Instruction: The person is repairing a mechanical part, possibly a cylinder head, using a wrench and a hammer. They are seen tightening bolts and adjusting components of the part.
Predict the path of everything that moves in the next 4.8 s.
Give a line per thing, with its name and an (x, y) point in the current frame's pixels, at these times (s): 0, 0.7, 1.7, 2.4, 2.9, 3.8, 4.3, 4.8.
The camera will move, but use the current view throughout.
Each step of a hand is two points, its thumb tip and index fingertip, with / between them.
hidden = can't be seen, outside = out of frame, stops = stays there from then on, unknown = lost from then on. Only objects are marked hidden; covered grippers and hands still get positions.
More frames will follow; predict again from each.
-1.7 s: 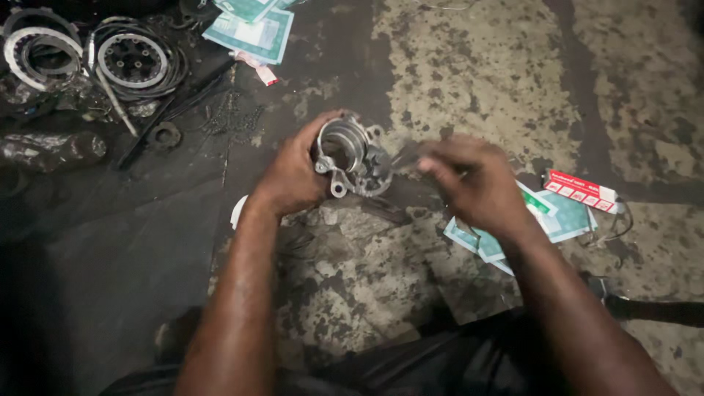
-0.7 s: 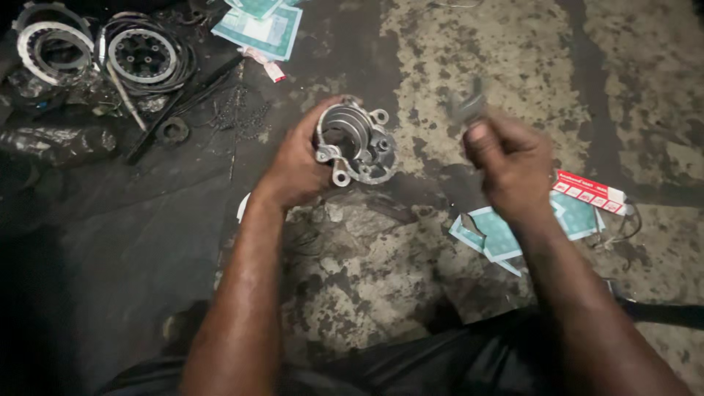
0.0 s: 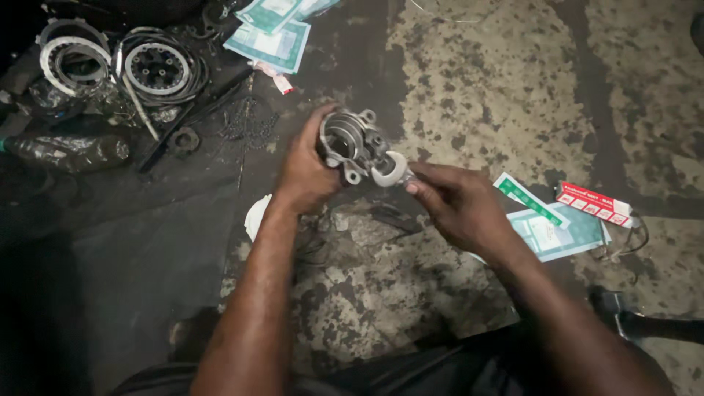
cast metal housing: (354, 145) (341, 138) (262, 152) (386, 204) (382, 188) (377, 186) (370, 180) (378, 189)
double open-ended steel wrench: (435, 194) (427, 234) (410, 266) stops
thin metal ring: hidden hidden hidden (407, 176) (447, 172) (441, 170) (425, 178) (445, 171)
left hand: (365, 172)/(343, 106) (352, 159)/(325, 109) (264, 161)/(246, 133) (387, 226)/(372, 161) (385, 213)/(364, 151) (385, 214)/(364, 148) (386, 207)/(357, 150) (382, 212)/(364, 146)
right hand: (412, 189)/(411, 168) (399, 236)/(393, 233) (389, 257)/(378, 218) (429, 162)/(394, 167) (463, 140)/(447, 149) (416, 177)/(431, 139) (403, 188)/(414, 157) (419, 181)/(435, 144)

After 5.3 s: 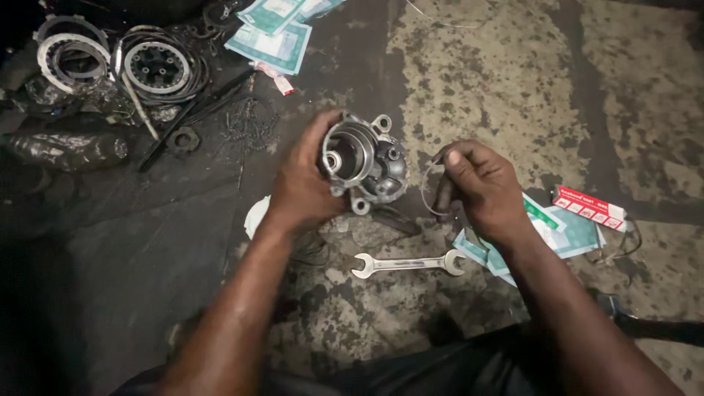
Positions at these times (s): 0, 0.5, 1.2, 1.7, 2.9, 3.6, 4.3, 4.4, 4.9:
cast metal housing: (362, 161) (378, 174) (369, 172) (378, 182) (344, 145) (327, 145) (345, 153) stops
double open-ended steel wrench: (408, 264) (408, 264) (408, 264) (408, 264) (401, 259) (457, 188) (457, 192) (422, 193) (452, 191)
thin metal ring: (443, 187) (424, 200) (431, 198) (450, 176) (399, 223) stops
left hand: (365, 192)/(341, 111) (373, 192)/(354, 131) (371, 203)/(350, 132) (375, 206)/(359, 135) (349, 171)/(315, 108) (335, 168)/(295, 117) (351, 179)/(312, 116) stops
right hand: (451, 155)/(439, 165) (425, 166)/(417, 178) (428, 167)/(420, 184) (440, 154)/(441, 155) (407, 270)/(404, 255) (441, 173)/(440, 165) (443, 174)/(432, 155) (408, 186)/(408, 164) (445, 171)/(435, 149)

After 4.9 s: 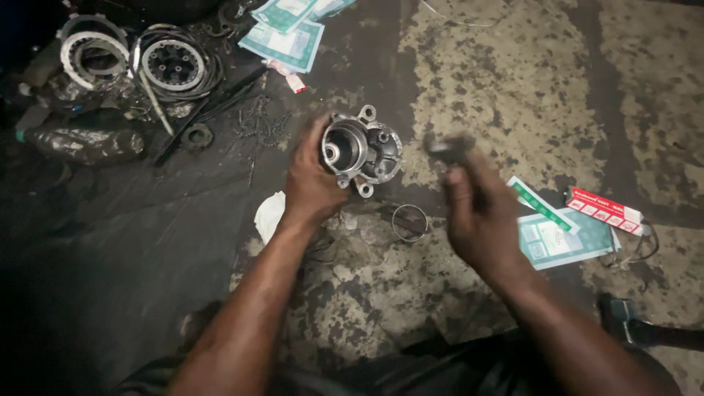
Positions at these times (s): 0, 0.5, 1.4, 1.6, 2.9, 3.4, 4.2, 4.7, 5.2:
double open-ended steel wrench: (464, 189) (459, 187) (464, 178) (465, 177) (503, 171) (482, 174) (462, 183) (458, 190) (465, 189)
right hand: (456, 171)/(447, 149) (445, 171)/(451, 141) (465, 165)/(453, 160) (449, 164)/(450, 157) (474, 152)/(463, 140) (473, 148)/(459, 141) (444, 166)/(449, 144) (432, 176)/(437, 160) (445, 167)/(444, 148)

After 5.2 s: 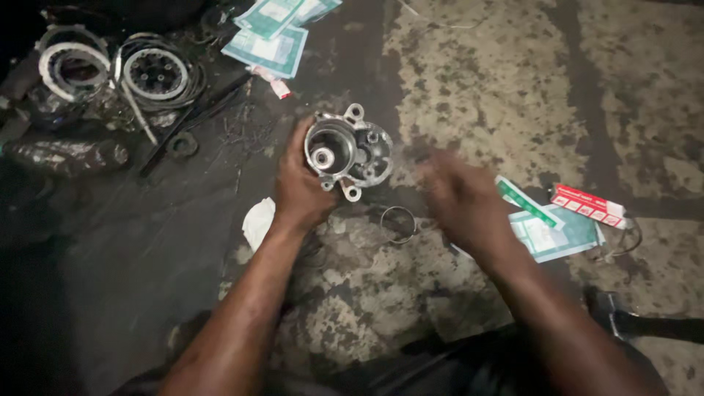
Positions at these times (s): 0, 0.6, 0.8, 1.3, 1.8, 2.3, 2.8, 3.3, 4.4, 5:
double open-ended steel wrench: (447, 188) (446, 189) (480, 173) (442, 186) (484, 169) (443, 186) (449, 186) (485, 174) (423, 203) (421, 204)
left hand: (357, 179)/(320, 115) (354, 172)/(312, 115) (352, 173)/(314, 115) (361, 174)/(315, 113) (357, 174)/(312, 113) (358, 177)/(314, 112) (357, 175)/(317, 116) (354, 171)/(312, 113) (358, 167)/(315, 110) (358, 163)/(309, 111)
right hand: (425, 168)/(425, 149) (421, 175)/(426, 163) (472, 151)/(461, 133) (421, 177)/(422, 137) (478, 147)/(464, 135) (422, 178)/(425, 149) (432, 165)/(427, 146) (453, 160)/(443, 150) (409, 189)/(408, 154) (423, 185)/(412, 175)

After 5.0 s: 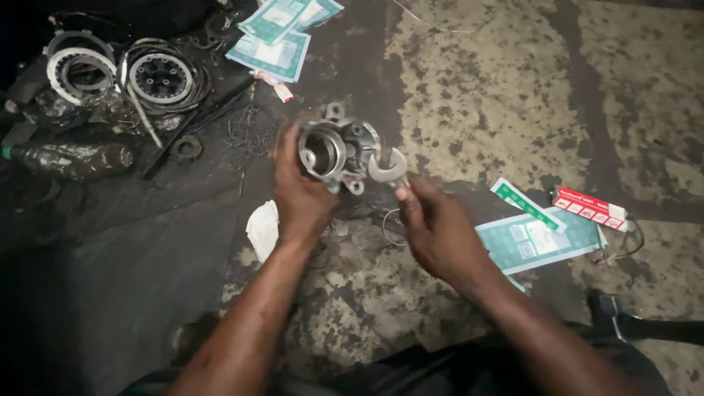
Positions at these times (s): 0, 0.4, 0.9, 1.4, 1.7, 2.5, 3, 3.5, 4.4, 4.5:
cast metal housing: (338, 148) (348, 148) (335, 146) (346, 151) (344, 152) (353, 150) stops
double open-ended steel wrench: (419, 205) (450, 195) (424, 206) (416, 206) (413, 209) (426, 203) (391, 225) (397, 218) (380, 245) (379, 245)
left hand: (357, 164)/(310, 113) (361, 173)/(313, 115) (357, 171)/(307, 114) (360, 168)/(314, 116) (354, 170)/(311, 117) (345, 170)/(319, 120) (363, 176)/(322, 126) (363, 173)/(324, 127) (336, 175)/(317, 124) (339, 170)/(319, 121)
right hand: (421, 185)/(411, 176) (441, 172)/(431, 192) (409, 187)/(402, 196) (396, 190)/(393, 192) (396, 196)/(392, 191) (416, 191)/(422, 154) (374, 214)/(376, 168) (383, 207)/(383, 193) (370, 227)/(366, 180) (366, 246)/(359, 196)

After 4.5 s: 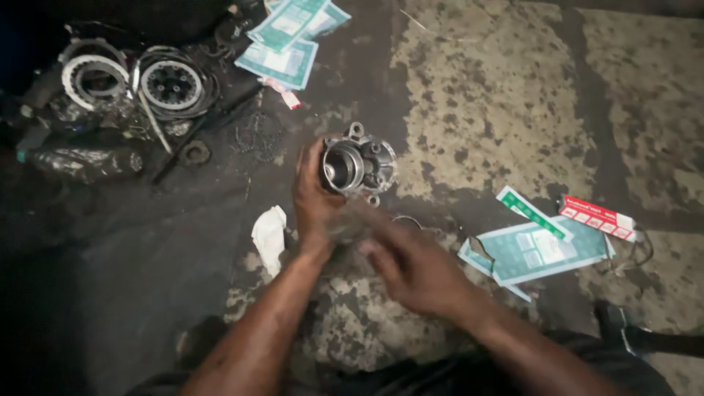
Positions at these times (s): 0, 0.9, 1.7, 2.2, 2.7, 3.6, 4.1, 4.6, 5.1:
cast metal housing: (357, 165) (389, 200) (390, 217) (388, 222) (389, 222) (382, 218) (351, 195) (355, 206) (368, 211)
double open-ended steel wrench: (385, 255) (470, 187) (509, 193) (479, 208) (457, 216) (447, 220) (475, 220) (468, 228) (468, 228)
left hand: (346, 180)/(327, 133) (396, 231)/(388, 160) (383, 252)/(400, 177) (381, 257)/(402, 186) (381, 252)/(400, 183) (377, 253)/(396, 182) (363, 220)/(335, 165) (370, 228)/(332, 190) (374, 222)/(343, 196)
right hand: (372, 256)/(365, 207) (464, 166)/(447, 156) (484, 171)/(467, 165) (458, 188)/(454, 178) (445, 195)/(440, 189) (423, 202)/(420, 202) (443, 221)/(451, 209) (393, 245)/(406, 207) (396, 208)/(409, 206)

